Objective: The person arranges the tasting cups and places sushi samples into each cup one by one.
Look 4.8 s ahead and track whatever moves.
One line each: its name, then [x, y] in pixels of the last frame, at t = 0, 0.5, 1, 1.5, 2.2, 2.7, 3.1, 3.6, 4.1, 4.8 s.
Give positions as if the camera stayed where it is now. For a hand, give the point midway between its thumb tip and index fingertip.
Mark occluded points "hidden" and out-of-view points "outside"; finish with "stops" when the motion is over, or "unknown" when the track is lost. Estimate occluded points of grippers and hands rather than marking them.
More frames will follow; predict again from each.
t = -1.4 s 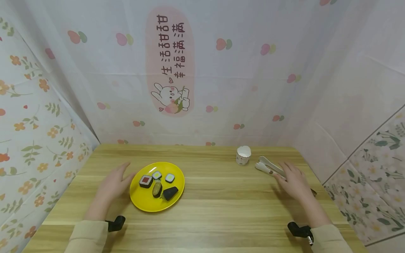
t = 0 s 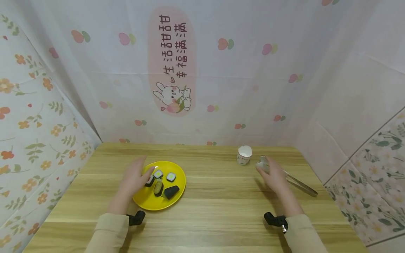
stack of patterned paper cups: [244, 155] [244, 155] [244, 155] [244, 155] [244, 155] [243, 155] [243, 155] [243, 155] [240, 156] [232, 162]
left hand: [151, 161] [171, 155] [190, 152] [209, 148] [225, 154] [229, 156] [230, 157] [230, 159] [230, 161] [230, 163]
right hand: [264, 162] [258, 155] [252, 152] [250, 149] [246, 148] [245, 149] [245, 150] [245, 150] [242, 151] [233, 157]

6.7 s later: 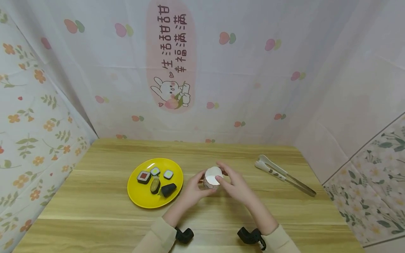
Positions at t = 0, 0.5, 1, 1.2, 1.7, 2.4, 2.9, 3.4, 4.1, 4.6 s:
stack of patterned paper cups: [213, 179] [208, 183] [207, 184] [206, 184] [205, 185] [204, 188] [204, 187] stops
orange paper cup: hidden hidden [207, 181] [206, 181] [206, 181] [206, 177] [207, 171] [207, 160] stops
left hand: [216, 180] [211, 184] [209, 185] stops
right hand: [218, 170] [213, 174] [213, 175] [213, 176] [212, 175] [212, 170] [214, 164] [216, 155] stops

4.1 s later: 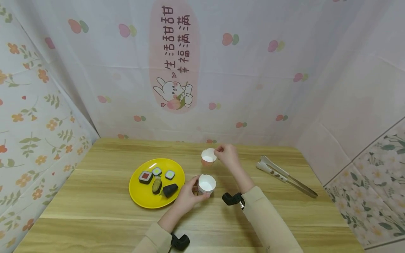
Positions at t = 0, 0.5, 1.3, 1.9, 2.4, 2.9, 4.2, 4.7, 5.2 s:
right hand: [218, 153] [217, 155] [216, 157] [217, 156] [219, 156] [214, 159] [213, 175] [212, 179] [212, 180]

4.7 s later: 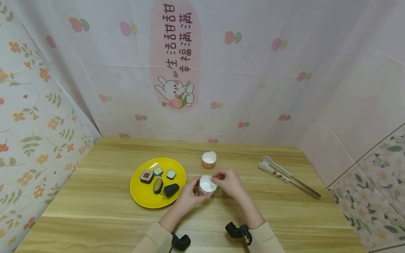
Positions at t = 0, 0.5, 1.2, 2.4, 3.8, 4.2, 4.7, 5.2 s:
green paper cup: [208, 183] [208, 183] [208, 185] [209, 184] [216, 176] [220, 172] [225, 168] [229, 166]
right hand: [214, 179] [214, 181] [214, 181] [217, 182] [224, 173] [227, 170] [232, 166] [237, 164]

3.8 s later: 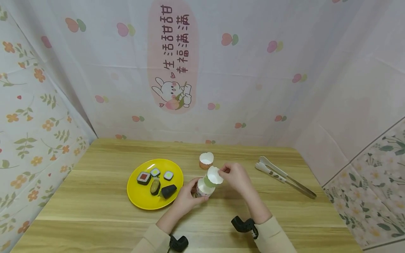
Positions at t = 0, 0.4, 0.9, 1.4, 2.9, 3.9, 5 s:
green paper cup: [213, 177] [217, 173] [222, 169] [226, 166] [227, 162] stops
right hand: [221, 174] [225, 170] [229, 167] [234, 164] [237, 161] [236, 161] [233, 165]

